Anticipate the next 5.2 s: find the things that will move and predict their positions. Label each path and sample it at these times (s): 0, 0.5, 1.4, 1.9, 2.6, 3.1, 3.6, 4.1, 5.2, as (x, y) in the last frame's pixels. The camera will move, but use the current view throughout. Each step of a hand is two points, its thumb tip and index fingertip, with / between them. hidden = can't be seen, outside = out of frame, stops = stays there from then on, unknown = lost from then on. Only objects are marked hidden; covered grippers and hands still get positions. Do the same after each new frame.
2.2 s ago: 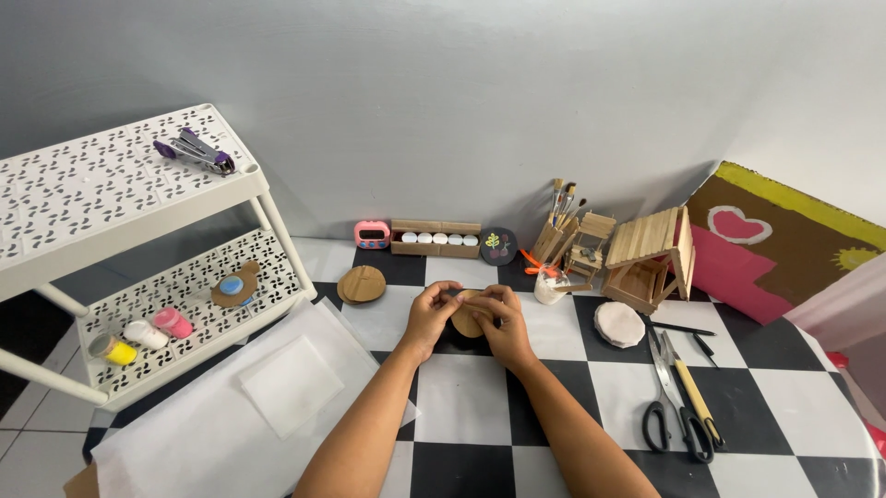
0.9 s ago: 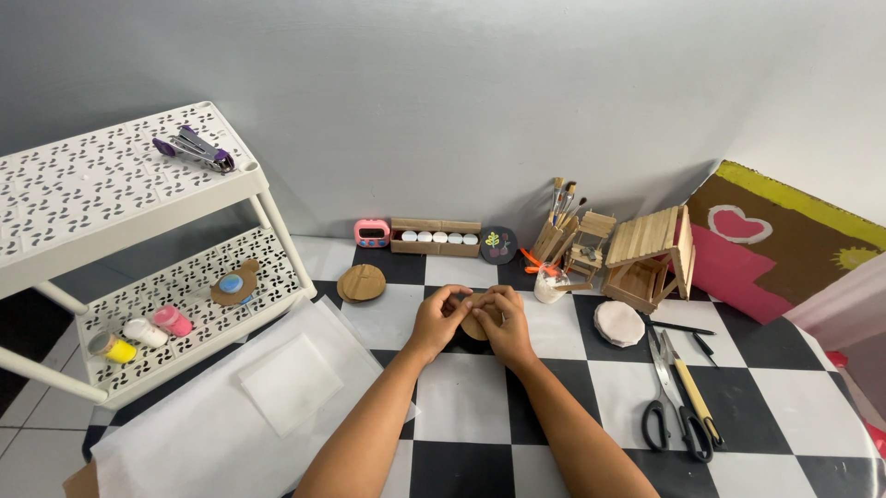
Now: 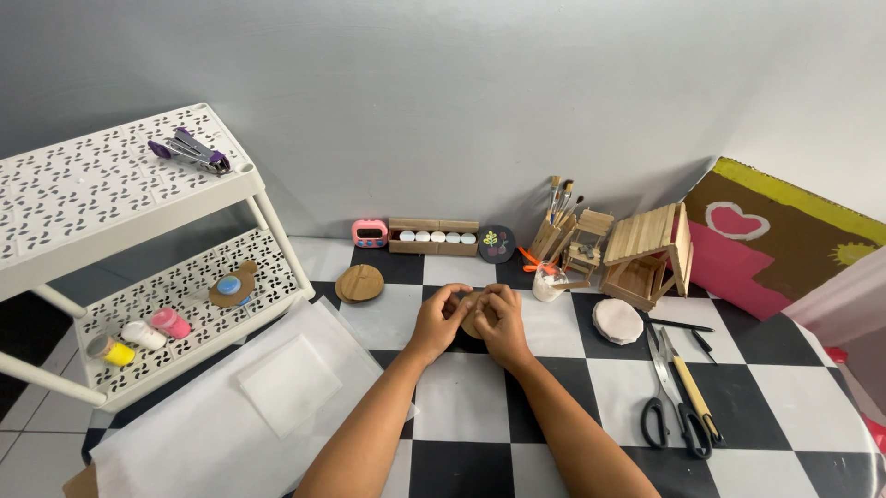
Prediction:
round brown cardboard disc: (473, 315) (470, 305) (467, 292) (468, 291) (473, 292) (473, 292) (473, 290) (471, 290) (447, 309)
left hand: (471, 302)/(472, 291) (457, 289)/(458, 283) (453, 288)/(451, 271) (446, 289)/(452, 272) (437, 282)/(446, 284) (432, 281)/(439, 293) (436, 279)/(443, 286) (447, 285)/(449, 279) (433, 300)/(439, 285)
right hand: (477, 312)/(480, 314) (494, 293)/(496, 299) (488, 301)/(489, 279) (494, 299)/(489, 276) (494, 297)/(499, 288) (493, 297)/(499, 289) (490, 298)/(497, 280) (487, 301)/(495, 284) (465, 310)/(465, 296)

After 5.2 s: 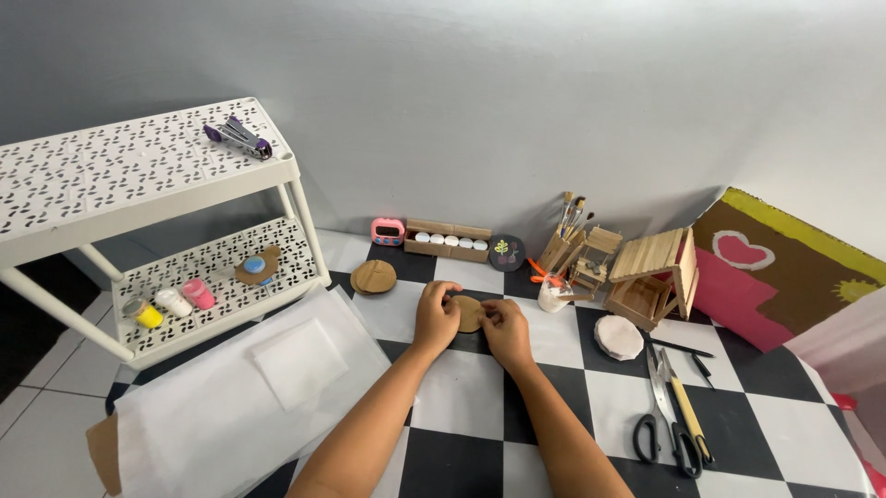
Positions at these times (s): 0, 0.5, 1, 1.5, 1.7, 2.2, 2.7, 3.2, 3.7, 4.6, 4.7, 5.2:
round brown cardboard disc: (467, 314) (455, 318) (485, 325) (485, 325) (485, 325) (489, 319) (510, 311) (499, 306) (494, 310) (505, 305) (509, 298) (510, 296)
small white paper square: (302, 361) (302, 361) (302, 361) (330, 373) (350, 347) (463, 275) (479, 267) (503, 278) (496, 282) stops
left hand: (453, 304)/(459, 291) (417, 272)/(419, 264) (322, 344)/(319, 326) (321, 344)/(319, 334) (348, 326)/(343, 315) (452, 279)/(446, 275) (470, 282)/(468, 271) (504, 288)/(492, 303) (496, 294)/(490, 291) (488, 285)/(486, 284) (496, 294)/(491, 286) (497, 293)/(490, 287)
right hand: (482, 319)/(483, 305) (463, 325)/(459, 315) (379, 358)/(378, 352) (355, 361)/(364, 335) (379, 335)/(387, 330) (480, 328)/(485, 313) (519, 300)/(528, 279) (510, 311)/(511, 303) (507, 315)/(510, 315) (518, 307)/(526, 288) (519, 308)/(527, 289) (518, 308)/(518, 307)

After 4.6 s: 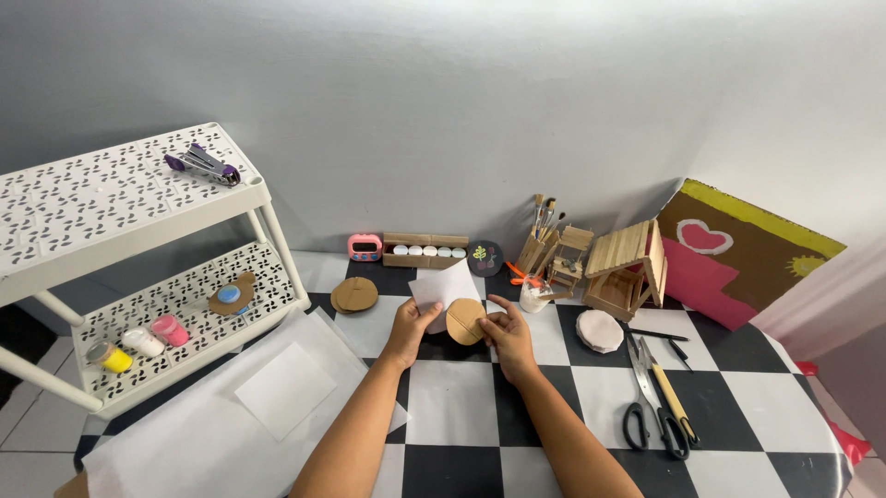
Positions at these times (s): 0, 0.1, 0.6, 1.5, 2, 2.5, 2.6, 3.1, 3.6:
small white paper square: (447, 296) (445, 300) (449, 295) (452, 299) (450, 301) (450, 318) (450, 318) (457, 306) (460, 313)
right hand: (481, 321)/(488, 300) (481, 321)/(488, 301) (481, 321)/(482, 320) (476, 321)/(479, 316) (481, 322)/(487, 318) (475, 325)/(479, 326) (477, 324)/(480, 327) (483, 316)/(488, 317) (479, 319)/(487, 324)

